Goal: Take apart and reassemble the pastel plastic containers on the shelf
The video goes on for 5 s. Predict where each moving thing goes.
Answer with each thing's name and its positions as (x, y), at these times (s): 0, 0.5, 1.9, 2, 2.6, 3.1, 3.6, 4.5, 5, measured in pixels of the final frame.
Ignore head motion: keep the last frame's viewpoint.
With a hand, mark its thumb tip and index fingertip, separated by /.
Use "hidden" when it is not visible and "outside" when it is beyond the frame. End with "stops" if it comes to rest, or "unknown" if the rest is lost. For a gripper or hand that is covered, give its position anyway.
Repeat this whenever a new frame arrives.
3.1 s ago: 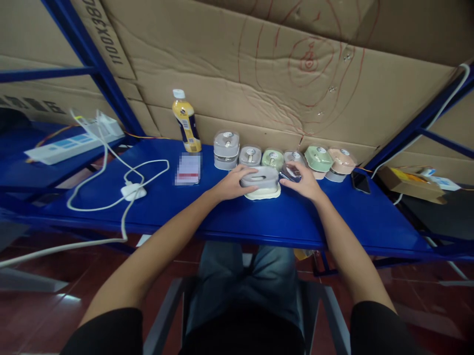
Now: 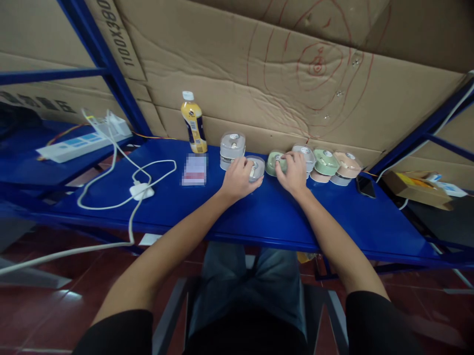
clear container lid: (255, 167) (256, 174) (298, 176) (298, 178) (279, 185) (274, 188) (268, 192) (259, 159) (258, 158)
gray container tray: (255, 173) (256, 179) (260, 177) (259, 178) (270, 189) (270, 193) (267, 197) (261, 165) (258, 164)
left hand: (261, 177)/(257, 167) (261, 187)/(256, 174) (257, 186)/(257, 181) (254, 186)/(255, 180) (267, 207)/(270, 173) (266, 207)/(270, 175) (263, 211)/(264, 184) (255, 170)/(257, 163) (243, 153)/(229, 137)
right hand: (277, 163)/(278, 159) (267, 179)/(269, 171) (291, 181)/(293, 172) (289, 184)/(291, 174) (272, 201)/(272, 174) (268, 204)/(269, 176) (263, 211)/(262, 177) (271, 188)/(273, 178) (273, 185)/(275, 181)

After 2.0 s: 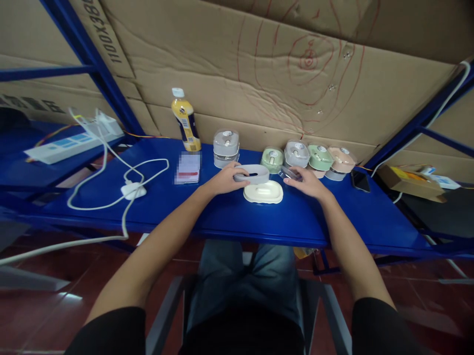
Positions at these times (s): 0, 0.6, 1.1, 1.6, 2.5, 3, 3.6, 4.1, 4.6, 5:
clear container lid: (291, 174) (271, 181) (267, 184) (261, 188) (252, 155) stops
gray container tray: (252, 175) (263, 185) (263, 189) (259, 193) (253, 161) stops
clear container lid: (227, 140) (227, 140) (227, 140) (227, 140) (227, 140) (228, 139) (269, 186) (292, 171) (294, 170) (278, 179)
gray container tray: (227, 146) (227, 146) (227, 146) (227, 146) (227, 146) (229, 145) (266, 190) (267, 189) (256, 176) (263, 184)
left hand: (248, 183)/(249, 177) (261, 203)/(263, 170) (260, 204)/(264, 171) (258, 207)/(257, 181) (249, 167)/(251, 160) (237, 150)/(222, 134) (261, 206)/(270, 173) (262, 201)/(270, 182) (252, 185)/(255, 181) (263, 199)/(264, 167)
right hand: (283, 180)/(286, 170) (265, 197)/(265, 170) (261, 200)/(262, 172) (256, 208)/(256, 173) (265, 184)/(267, 175) (267, 182)/(269, 177) (263, 206)/(265, 167) (280, 176)/(284, 162) (285, 174)/(288, 165) (272, 191)/(275, 168)

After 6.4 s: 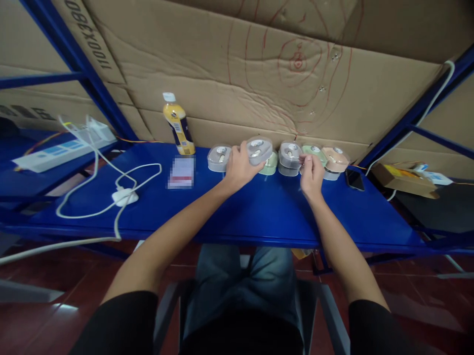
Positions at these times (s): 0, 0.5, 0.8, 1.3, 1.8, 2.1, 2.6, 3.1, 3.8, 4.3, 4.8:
clear container lid: (258, 149) (269, 147) stops
gray container tray: (259, 155) (271, 152) stops
clear container lid: (219, 156) (219, 156) (226, 153) (219, 141) (260, 191) (258, 191) (285, 175) (286, 176) (261, 190) stops
gray container tray: (218, 162) (218, 162) (229, 158) (220, 147) (256, 195) (255, 195) (257, 187) (246, 179) (258, 195) stops
left hand: (262, 164)/(247, 144) (276, 151)/(261, 141) (234, 156)/(215, 141) (224, 157)/(208, 139) (252, 210)/(262, 175) (256, 210)/(257, 172) (253, 198)/(257, 192) (244, 188)/(246, 176) (257, 210)/(257, 169) (257, 210)/(255, 170) (257, 208)/(253, 171)
right hand: (309, 156)/(297, 157) (301, 158)/(292, 161) (298, 159)/(289, 164) (293, 161)/(288, 169) (256, 212)/(255, 171) (253, 207)/(255, 179) (280, 182)/(282, 172) (280, 186)/(284, 169) (258, 209)/(255, 177) stops

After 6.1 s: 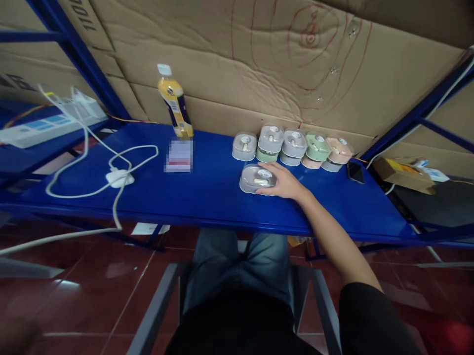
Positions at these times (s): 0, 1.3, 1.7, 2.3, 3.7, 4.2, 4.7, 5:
clear container lid: (258, 177) (259, 178) (260, 178) (273, 172) hidden hidden (244, 133) (244, 133)
gray container tray: (256, 182) (257, 183) (259, 183) (273, 177) hidden hidden (243, 139) (243, 139)
white charging cable: hidden hidden hidden (141, 257) (99, 252) (97, 252) (98, 251) (93, 249)
right hand: (256, 194)/(255, 164) (258, 194)/(256, 164) (258, 192)/(258, 164) (268, 185)/(276, 161) unknown

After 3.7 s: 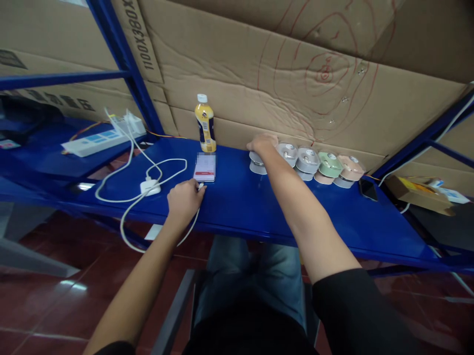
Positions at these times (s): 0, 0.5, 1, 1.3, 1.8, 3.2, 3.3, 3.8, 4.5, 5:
white charging cable: (137, 249) (135, 249) (138, 248) (134, 245) (136, 243) (138, 243) (138, 243) (134, 244) (128, 240) (148, 241)
left hand: (204, 187)/(198, 189) (204, 187)/(199, 189) (204, 186)/(198, 190) (206, 186)/(199, 190) (206, 184)/(199, 189) (198, 183)/(193, 184) (197, 183)/(192, 184) (195, 182)/(190, 184) (194, 180)/(190, 182) (218, 173)/(206, 168)

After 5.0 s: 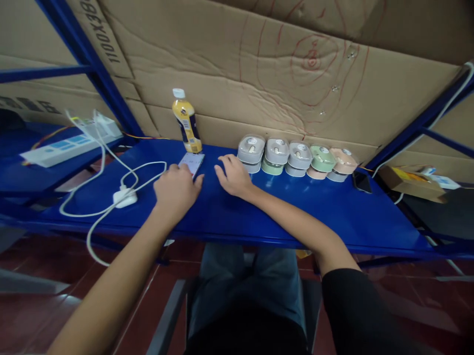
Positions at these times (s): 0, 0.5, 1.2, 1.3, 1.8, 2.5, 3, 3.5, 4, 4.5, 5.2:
clear container lid: (251, 147) (253, 145) (259, 157) (265, 172) (266, 189) (298, 183) (298, 184) (278, 188) (274, 190) (273, 192) (247, 183)
gray container tray: (250, 153) (253, 151) (259, 163) (263, 178) (264, 193) (261, 179) (253, 178) (269, 190) (271, 195) (271, 197) (247, 189)
cream container base: hidden hidden hidden hidden hidden (276, 209) (276, 209) (276, 209) (276, 209) (276, 209) (251, 199)
left hand: (203, 176)/(190, 171) (261, 160)/(238, 140) (257, 177)/(246, 148) (258, 189)/(255, 160) (264, 209)/(263, 174) (257, 189)/(258, 183) (251, 189)/(250, 173) (268, 206)/(267, 173) (269, 212)/(269, 173) (268, 214)/(271, 177) (244, 202)/(234, 174)
right hand: (218, 165)/(218, 159) (297, 158)/(292, 160) (280, 169)/(284, 154) (268, 188)/(274, 156) (260, 204)/(259, 177) (292, 197)/(290, 175) (292, 197)/(290, 175) (272, 204)/(269, 174) (268, 206)/(264, 178) (266, 207)/(264, 180) (276, 182)/(272, 170)

